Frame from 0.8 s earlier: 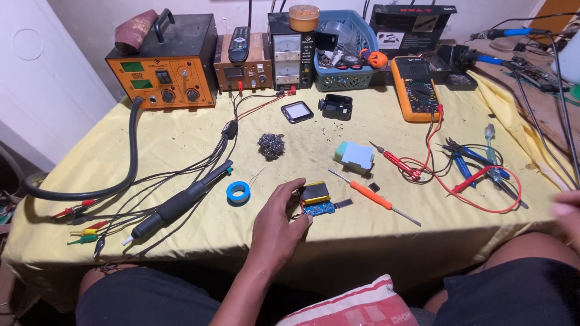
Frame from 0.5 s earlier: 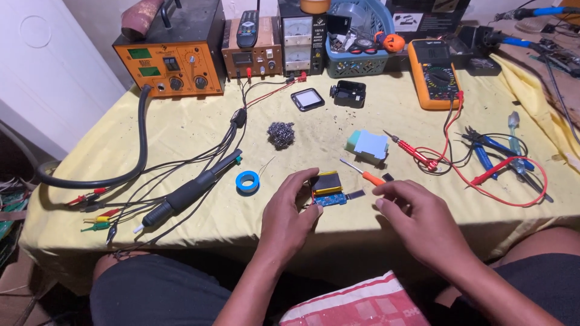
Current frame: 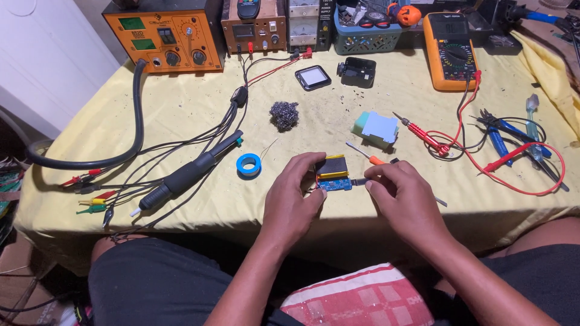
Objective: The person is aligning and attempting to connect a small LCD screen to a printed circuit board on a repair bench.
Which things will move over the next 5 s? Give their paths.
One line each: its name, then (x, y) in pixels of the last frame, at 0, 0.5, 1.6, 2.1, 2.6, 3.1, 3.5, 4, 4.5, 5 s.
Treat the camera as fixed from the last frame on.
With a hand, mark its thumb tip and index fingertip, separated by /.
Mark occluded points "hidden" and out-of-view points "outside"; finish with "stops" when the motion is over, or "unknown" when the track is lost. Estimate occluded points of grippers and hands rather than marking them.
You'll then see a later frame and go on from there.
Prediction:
blue circuit board with small LCD screen: (333, 176) (333, 176) (336, 176) (337, 177) (340, 169) (350, 173) (344, 169) (343, 170) (341, 174) (339, 174)
left hand: (322, 193)/(323, 153) (321, 193)/(323, 154) (326, 179)/(321, 153) (333, 182)/(327, 152) (337, 183)/(340, 148) (334, 186)/(347, 184) (346, 187)/(349, 202) (328, 172)/(309, 153) (336, 170)/(316, 149) (334, 179)/(319, 147)
right hand: (374, 184)/(367, 173) (372, 186)/(368, 177) (371, 179)/(369, 166) (371, 178)/(369, 165) (372, 175)/(369, 164) (378, 162)/(371, 159) (363, 170)/(354, 174) (360, 177)/(355, 171) (357, 182)/(353, 171) (355, 182)/(352, 170)

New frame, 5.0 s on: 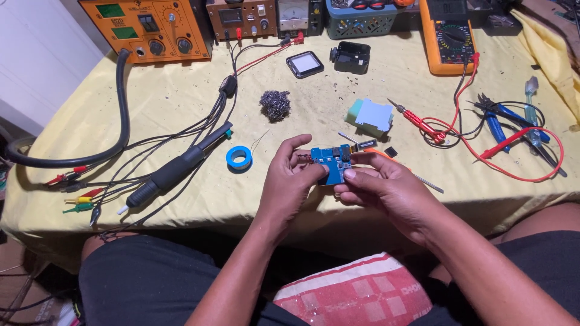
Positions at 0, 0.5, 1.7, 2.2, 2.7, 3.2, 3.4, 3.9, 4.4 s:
left hand: (325, 170)/(310, 138) (323, 171)/(310, 141) (326, 174)/(323, 145) (328, 174)/(325, 145) (330, 173)/(316, 141) stops
right hand: (347, 172)/(345, 160) (347, 173)/(345, 160) (344, 157)/(341, 164) (344, 157)/(342, 165) (346, 157)/(342, 165) stops

